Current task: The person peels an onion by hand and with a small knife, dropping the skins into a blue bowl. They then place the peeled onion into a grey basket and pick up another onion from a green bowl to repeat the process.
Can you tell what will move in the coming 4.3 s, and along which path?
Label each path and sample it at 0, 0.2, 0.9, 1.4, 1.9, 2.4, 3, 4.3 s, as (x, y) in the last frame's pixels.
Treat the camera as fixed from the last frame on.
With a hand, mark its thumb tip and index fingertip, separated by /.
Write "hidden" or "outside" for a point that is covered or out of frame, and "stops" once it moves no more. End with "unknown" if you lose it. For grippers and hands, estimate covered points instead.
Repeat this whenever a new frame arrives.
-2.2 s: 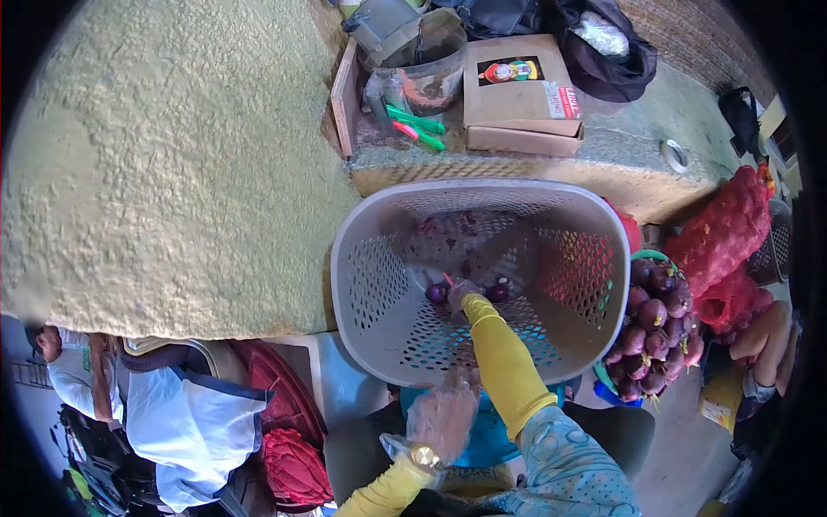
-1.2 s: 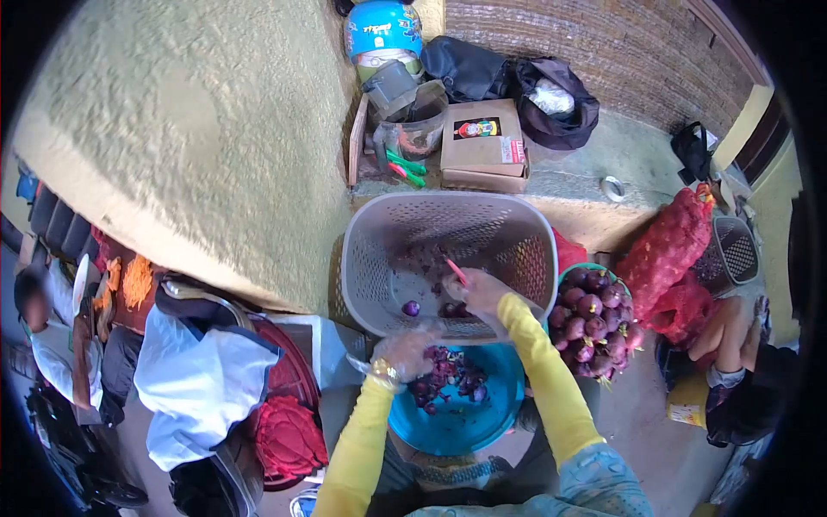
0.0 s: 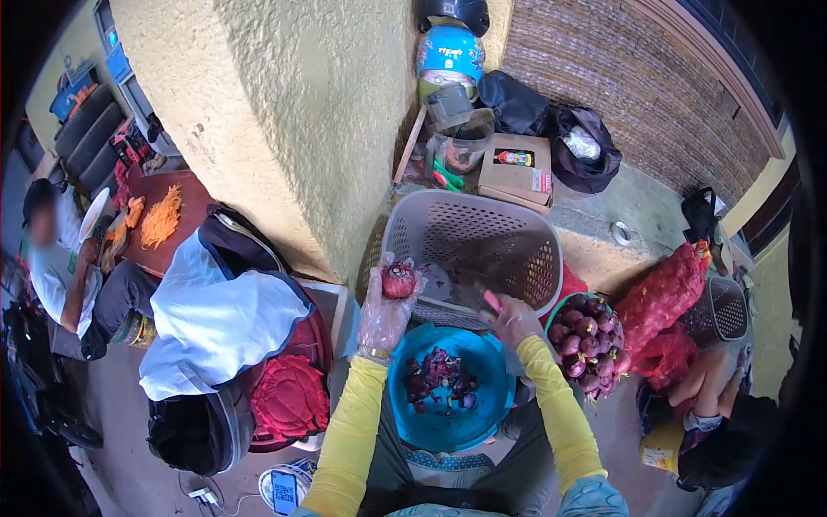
red onion: (398, 280) (421, 288) (471, 286) (433, 268) (435, 268) (446, 274) (449, 275) (477, 294)
pink utility knife: (492, 301) (516, 298) (514, 296) (502, 305) (508, 292) (509, 287) (504, 292) (515, 305)
left hand: (372, 270)/(393, 258) (398, 274)/(420, 265) (461, 275)/(475, 269) (419, 260)/(433, 256) (417, 258)/(434, 255) (426, 258)/(445, 257) (425, 258)/(448, 257) (486, 324)/(483, 271)
right hand: (489, 318)/(497, 305) (509, 310)/(503, 302) (501, 301)/(502, 290) (514, 299)/(495, 301) (521, 295)/(498, 292) (520, 291)/(498, 308) (510, 302)/(494, 312) (491, 323)/(516, 310)

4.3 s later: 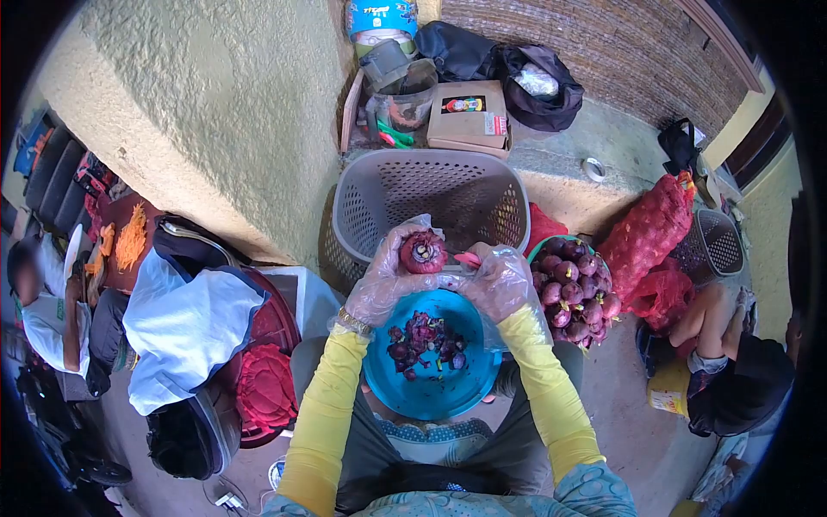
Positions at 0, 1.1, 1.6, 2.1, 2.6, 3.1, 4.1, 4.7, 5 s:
red onion: (421, 253) (419, 248) (412, 247) (404, 242) (390, 233) (408, 237) (411, 248) stops
pink utility knife: (468, 260) (463, 258) (453, 259) (442, 262) (451, 263) (461, 263) (449, 263) (446, 273) (446, 275)
left hand: (437, 285)/(424, 227) (428, 277)/(419, 220) (413, 269)/(410, 222) (396, 263)/(402, 214) (387, 248)/(383, 205) (417, 263)/(401, 209) (420, 284)/(410, 220) (417, 286)/(408, 218) (415, 289)/(413, 220)
right hand: (443, 283)/(471, 265) (432, 279)/(463, 262) (422, 278)/(448, 257) (411, 272)/(425, 250) (438, 253)/(440, 257) (477, 245)/(445, 235) (457, 272)/(437, 244) (454, 278)/(437, 239) (459, 282)/(438, 241)

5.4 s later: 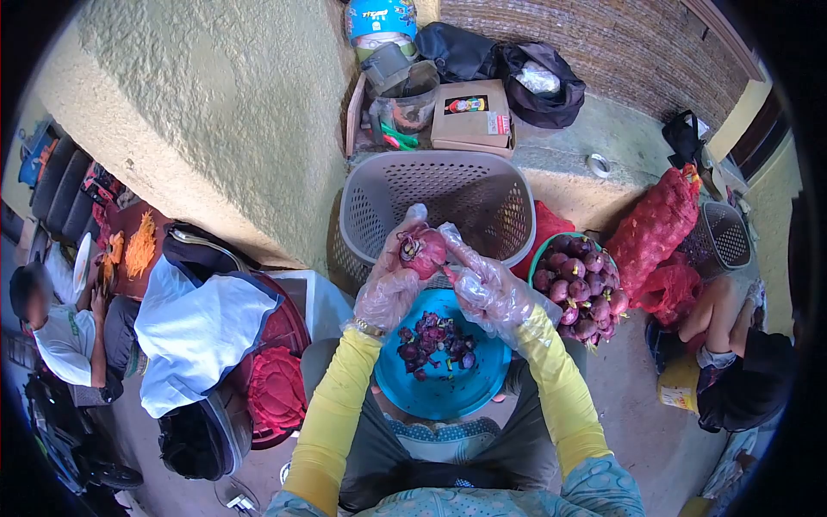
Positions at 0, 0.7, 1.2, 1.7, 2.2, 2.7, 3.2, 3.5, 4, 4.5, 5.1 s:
red onion: (423, 252) (418, 248) (413, 248) (401, 238) (398, 247) (385, 243) (386, 245) (388, 247) (411, 260) (424, 266) (427, 271)
pink utility knife: (451, 274) (446, 271) (442, 270) (457, 252) (475, 267) (468, 257) (458, 233) (452, 234) (460, 268) stops
left hand: (417, 279)/(423, 222) (396, 261)/(419, 228) (376, 249)/(423, 230) (373, 230)/(402, 218) (367, 229)/(410, 225) (357, 229)/(387, 220) (356, 228)/(392, 224) (362, 225)/(401, 226) (384, 235)/(419, 239) (400, 234)/(438, 246) (408, 240)/(442, 254)
right hand: (457, 282)/(445, 235) (453, 282)/(441, 233) (450, 280)/(439, 238) (467, 269)/(444, 258) (471, 252)/(459, 250) (471, 260)/(455, 231) (471, 254)/(459, 220) (465, 260)/(451, 233) (439, 281)/(444, 270) (439, 291)/(467, 270) (436, 294)/(471, 272)

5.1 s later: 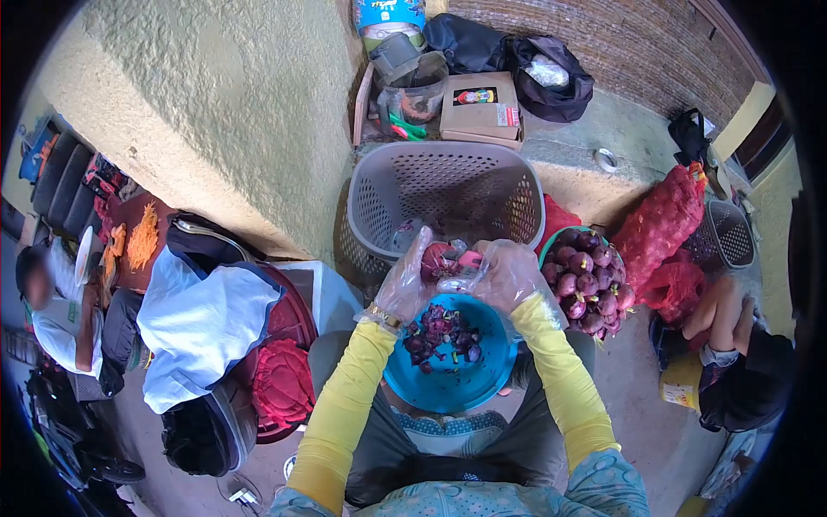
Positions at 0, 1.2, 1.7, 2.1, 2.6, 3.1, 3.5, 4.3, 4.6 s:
left hand: (421, 230)/(454, 245) (430, 243)/(448, 243) (427, 243)/(450, 248) (420, 244)/(441, 246) (413, 239)/(440, 231) (404, 243)/(430, 233) (434, 257)/(444, 244) (433, 253)/(449, 241) (420, 241)/(435, 243)
right hand: (449, 285)/(484, 263) (445, 286)/(483, 262) (443, 287)/(480, 263) (446, 279)/(478, 262) (442, 276)/(474, 261) (438, 277)/(467, 263) (448, 286)/(462, 254) (452, 283)/(470, 261) (440, 281)/(464, 267)

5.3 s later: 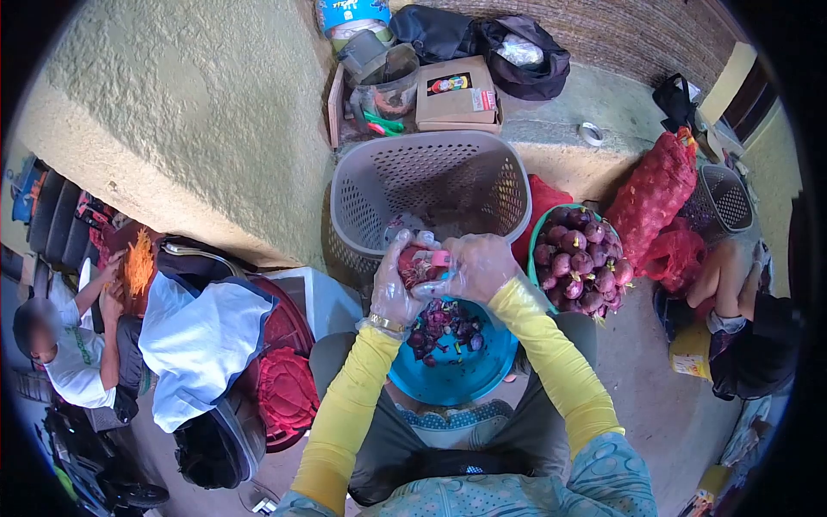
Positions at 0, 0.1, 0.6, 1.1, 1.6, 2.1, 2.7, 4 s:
left hand: (414, 246)/(420, 238) (398, 235)/(415, 238) (398, 239)/(417, 238) (381, 239)/(400, 238) (401, 241)/(421, 240) (382, 245)/(399, 241) (395, 247)/(419, 247) (371, 244)/(403, 236)

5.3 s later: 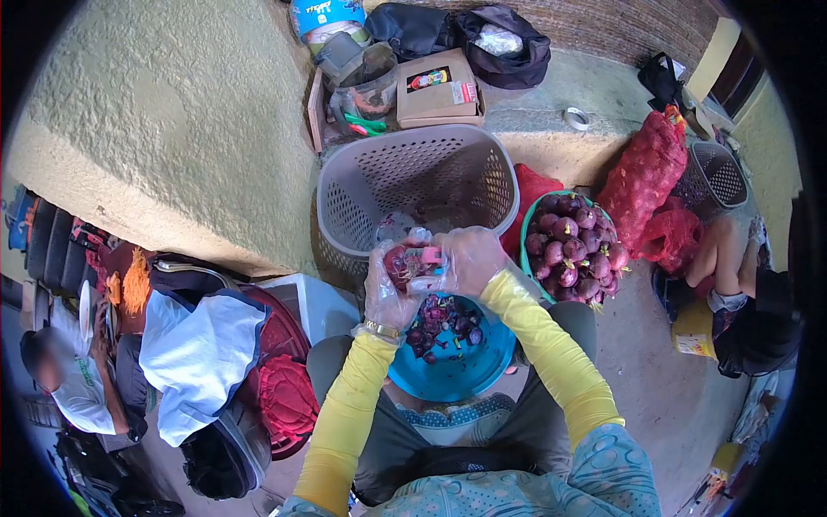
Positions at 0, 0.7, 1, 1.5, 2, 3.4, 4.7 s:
left hand: (383, 242)/(409, 238) (373, 242)/(399, 238) (369, 242)/(393, 238) (365, 244)/(385, 236) (380, 233)/(407, 228) (368, 239)/(387, 236) (383, 243)/(398, 238)
right hand: (421, 283)/(441, 250) (412, 279)/(436, 256) (405, 280)/(434, 258) (408, 274)/(435, 259) (416, 275)/(444, 247) (402, 282)/(430, 262) (408, 282)/(432, 256)

